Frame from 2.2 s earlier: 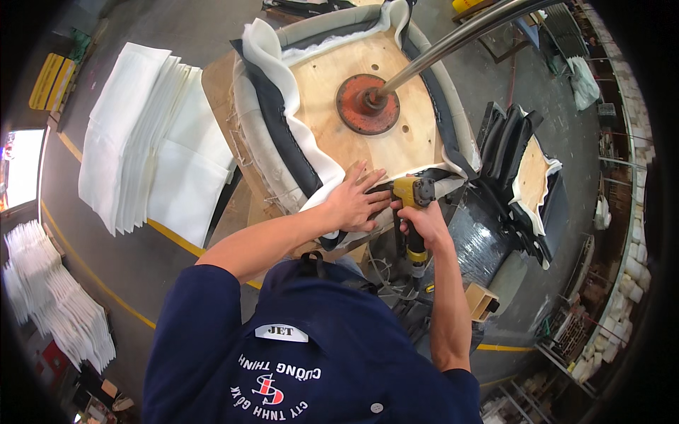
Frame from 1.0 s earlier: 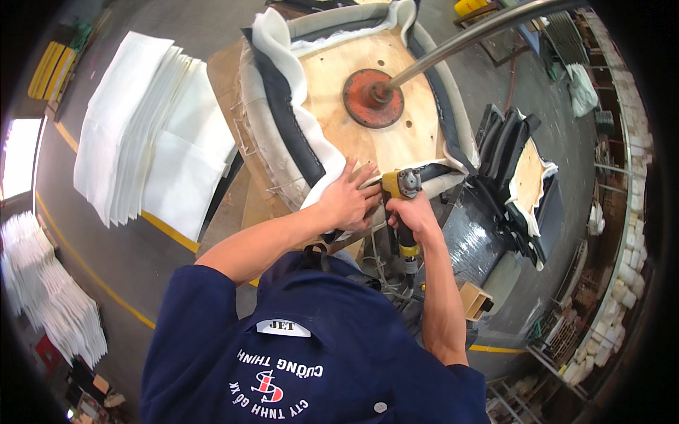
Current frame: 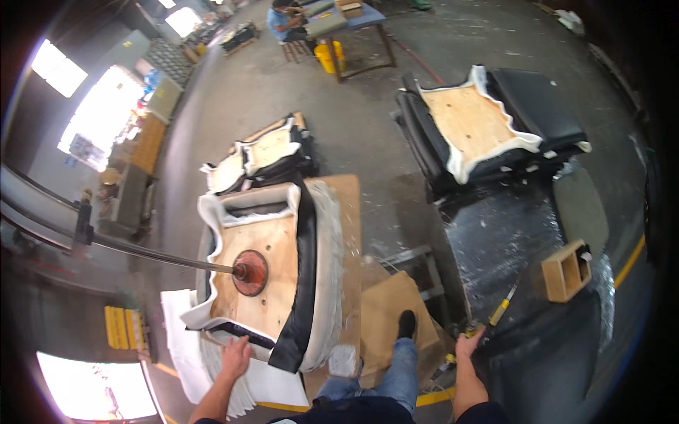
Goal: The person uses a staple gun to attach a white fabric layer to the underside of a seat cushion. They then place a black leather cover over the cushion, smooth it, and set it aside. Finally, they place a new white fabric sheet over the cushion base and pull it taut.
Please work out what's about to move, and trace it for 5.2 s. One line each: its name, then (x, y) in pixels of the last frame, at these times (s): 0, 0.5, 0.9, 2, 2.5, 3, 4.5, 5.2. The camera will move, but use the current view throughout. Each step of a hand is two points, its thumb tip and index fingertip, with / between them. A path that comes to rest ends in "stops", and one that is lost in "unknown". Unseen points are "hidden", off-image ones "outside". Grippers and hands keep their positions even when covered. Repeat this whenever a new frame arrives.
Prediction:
yellow and black staple gun: (467, 337) (491, 289) stops
black seat cushion with plywood base: (258, 276) (257, 278) (266, 273) (266, 268) (266, 269) (264, 270) (208, 305) (305, 366)
gray padded seat mold with yellow center: (278, 278) (273, 278) (281, 273) (265, 281) (264, 282) (264, 280) (248, 255) (248, 255)
left hand: (249, 350)/(246, 339) (253, 347)/(238, 347) (244, 344)/(229, 339) (219, 311)/(212, 296) (220, 313)/(215, 300) (217, 316)/(214, 305) (156, 372)/(135, 336) (85, 385)/(89, 381)
right hand: (461, 335)/(484, 325) (484, 298)/(501, 281) (465, 288)/(483, 270) (342, 287)/(354, 260) (341, 286)/(352, 259) (332, 278)/(348, 253) (334, 286)/(329, 279) (397, 325)/(367, 310)

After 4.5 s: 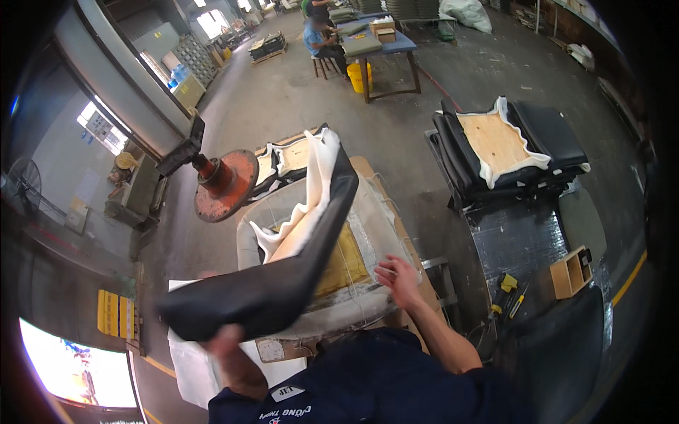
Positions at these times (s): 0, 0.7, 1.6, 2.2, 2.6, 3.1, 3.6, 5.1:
black seat cushion with plywood base: (286, 260) (388, 319) (353, 284) (364, 281) (365, 281) (368, 281) (366, 281) (358, 285)
left hand: (227, 323)/(199, 281) (92, 345)/(97, 341) (273, 346)/(285, 349) (290, 268)/(284, 273) (290, 269)/(287, 273) (308, 218)/(288, 212) (297, 223)/(294, 217) (353, 331)/(341, 308)
right hand: (394, 260)/(386, 256) (457, 286)/(428, 277) (386, 207)/(396, 218) (290, 259)/(289, 241) (385, 204)/(396, 189) (418, 202)/(427, 205) (423, 207)/(427, 200) (435, 306)/(453, 291)

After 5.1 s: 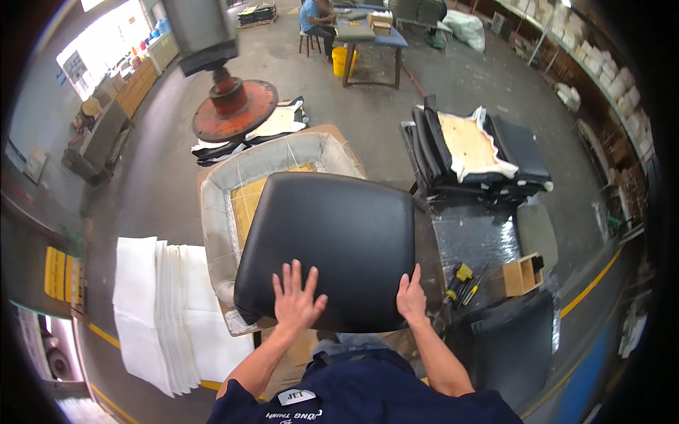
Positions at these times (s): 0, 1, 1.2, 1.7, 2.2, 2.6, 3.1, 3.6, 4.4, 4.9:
left hand: (324, 296)/(313, 270) (257, 291)/(239, 275) (252, 289)/(234, 276) (250, 229)/(248, 237) (255, 216)/(252, 224) (264, 206)/(259, 217) (264, 194)/(260, 201) (266, 192)/(259, 202) (264, 201)/(258, 212) (265, 201)/(259, 213)
right hand: (404, 277)/(420, 265) (408, 280)/(419, 266) (412, 273)/(418, 264) (406, 231)/(414, 225) (408, 225)/(417, 221) (412, 224)/(414, 232) (410, 208)/(412, 215) stops

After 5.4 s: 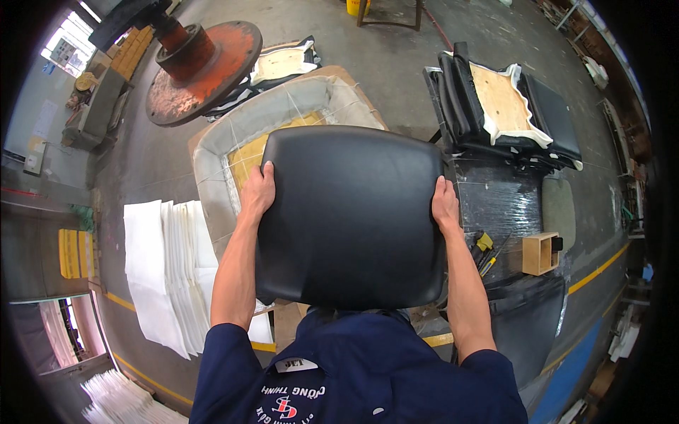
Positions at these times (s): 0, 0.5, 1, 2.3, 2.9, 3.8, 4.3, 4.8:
black seat cushion with plywood base: (352, 216) (352, 214) (353, 213) (352, 215) (332, 219) (375, 203) (492, 93) (500, 104)
left hand: (267, 163)/(261, 175) (250, 222)/(250, 222) (255, 225)/(255, 235) (252, 228)/(252, 237) (230, 244)/(230, 239) (268, 145)/(269, 149) (554, 8)/outside (340, 217)/(341, 217)
right hand: (442, 177)/(440, 184) (448, 244)/(446, 240) (450, 243)/(444, 244) (431, 141)/(422, 153) (401, 156)/(395, 155) (444, 242)/(437, 232) (525, 197)/(515, 188) (507, 134)/(500, 146)

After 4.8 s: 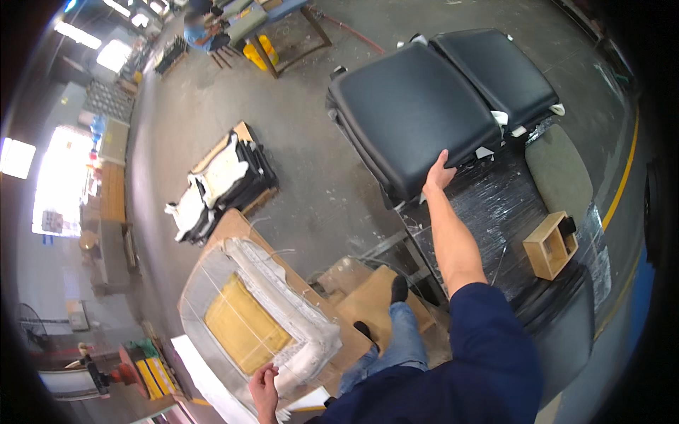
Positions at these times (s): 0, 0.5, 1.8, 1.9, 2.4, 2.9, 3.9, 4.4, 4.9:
black leather sheet: (557, 329) (557, 329) (557, 329) (557, 329) (538, 349) (538, 349) (551, 360) (544, 325) (538, 335)
left hand: (267, 371)/(272, 366) (302, 364)/(306, 358) (424, 405)/(429, 400) (432, 402)/(437, 397) (462, 394)/(464, 389) (456, 397)/(458, 390) (445, 394)/(446, 383) (331, 381)/(314, 373) (333, 372)/(302, 365)
right hand: (442, 148)/(445, 162) (450, 189)/(447, 188) (478, 363)/(490, 361) (479, 362)/(488, 360) (476, 363)/(487, 359) (486, 360)/(488, 356) (545, 388)/(550, 383) (550, 361)/(554, 354) (555, 386)/(564, 378)

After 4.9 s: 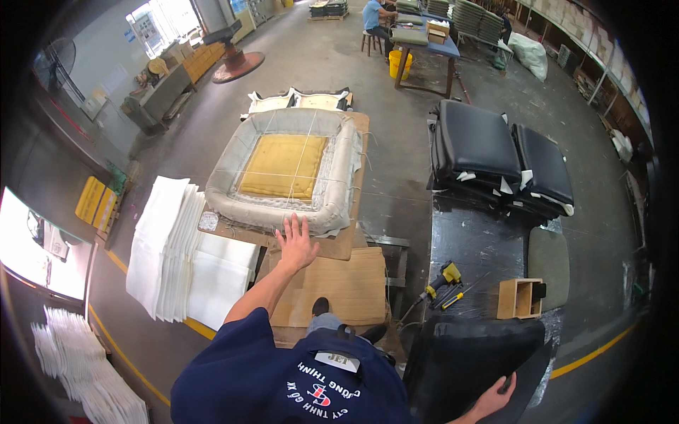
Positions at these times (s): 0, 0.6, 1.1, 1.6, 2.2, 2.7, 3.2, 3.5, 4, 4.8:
black leather sheet: (477, 366) (485, 374) (470, 372) (448, 368) (414, 378) (382, 340) (328, 272) (312, 243) (275, 213) (270, 199)
left hand: (316, 246)/(302, 218) (319, 251)/(315, 228) (300, 233)/(301, 220) (316, 255)/(327, 226) (305, 327)/(314, 313) (288, 285)/(280, 277) (263, 238)/(251, 233) (244, 232)/(234, 230) (202, 220)/(187, 218) (246, 174)/(245, 161)
right hand: (506, 377)/(515, 373) outside unknown

